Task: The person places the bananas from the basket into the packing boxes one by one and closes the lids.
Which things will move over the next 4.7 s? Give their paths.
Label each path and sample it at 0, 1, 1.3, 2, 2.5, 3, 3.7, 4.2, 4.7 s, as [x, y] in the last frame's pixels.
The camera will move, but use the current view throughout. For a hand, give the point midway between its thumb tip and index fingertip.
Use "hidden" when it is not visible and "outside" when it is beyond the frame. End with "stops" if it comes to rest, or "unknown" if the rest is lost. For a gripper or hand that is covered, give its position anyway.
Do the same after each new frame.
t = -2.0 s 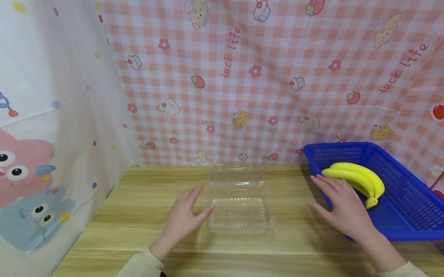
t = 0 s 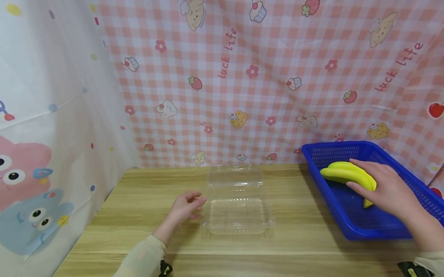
right hand: [341, 170] [343, 162] [342, 156] [337, 151] [337, 151] [333, 157] [329, 164] [329, 169] [332, 171]

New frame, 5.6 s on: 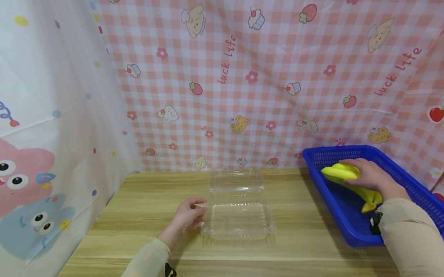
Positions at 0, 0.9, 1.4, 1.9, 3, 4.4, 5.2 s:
yellow banana bunch: [355, 180] [359, 168] [356, 160] [347, 157] [316, 162] [265, 177] [242, 192]
right hand: [334, 171] [341, 157] [339, 150] [331, 148] [301, 153] [254, 172] [233, 188]

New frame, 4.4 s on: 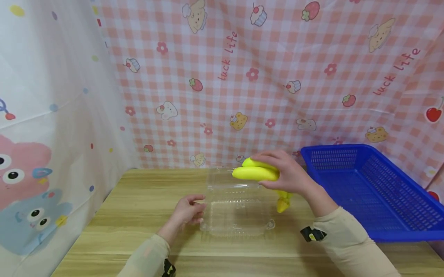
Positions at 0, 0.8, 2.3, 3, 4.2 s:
yellow banana bunch: [265, 175] [242, 189] [235, 210] stops
right hand: [253, 170] [233, 186] [224, 207] [224, 208] [232, 201]

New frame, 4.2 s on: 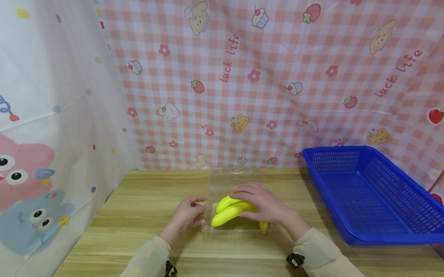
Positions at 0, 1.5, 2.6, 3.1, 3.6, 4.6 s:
left hand: [207, 200] [203, 193] [204, 176] [204, 176] [204, 178] [209, 179]
right hand: [233, 203] [259, 187] [269, 171] [267, 172] [263, 175] [260, 177]

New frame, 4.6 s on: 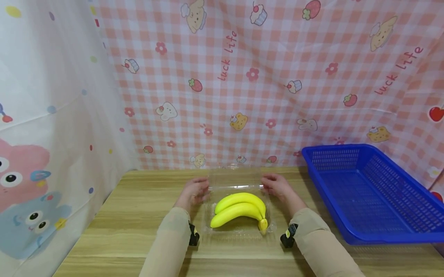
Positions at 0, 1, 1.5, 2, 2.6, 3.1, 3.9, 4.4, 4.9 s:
clear plastic clamshell box: [237, 202] [237, 193] [237, 193] [237, 195] [237, 199] [238, 203] [237, 208] stops
left hand: [208, 179] [205, 172] [205, 173] [205, 176] [204, 181] [203, 185] [203, 192] [203, 195] [204, 196]
right hand: [259, 176] [262, 167] [262, 167] [264, 171] [265, 178] [266, 182] [267, 192] [268, 195] [268, 197]

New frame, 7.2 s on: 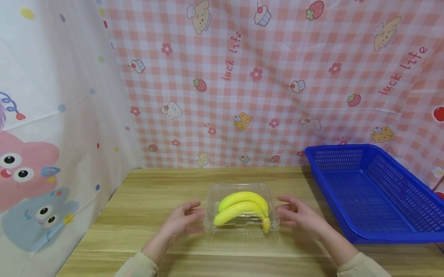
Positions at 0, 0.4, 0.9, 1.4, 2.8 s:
left hand: [202, 205] [204, 208] [206, 211] [207, 213] [208, 216]
right hand: [274, 201] [274, 206] [272, 208] [270, 211] [270, 214]

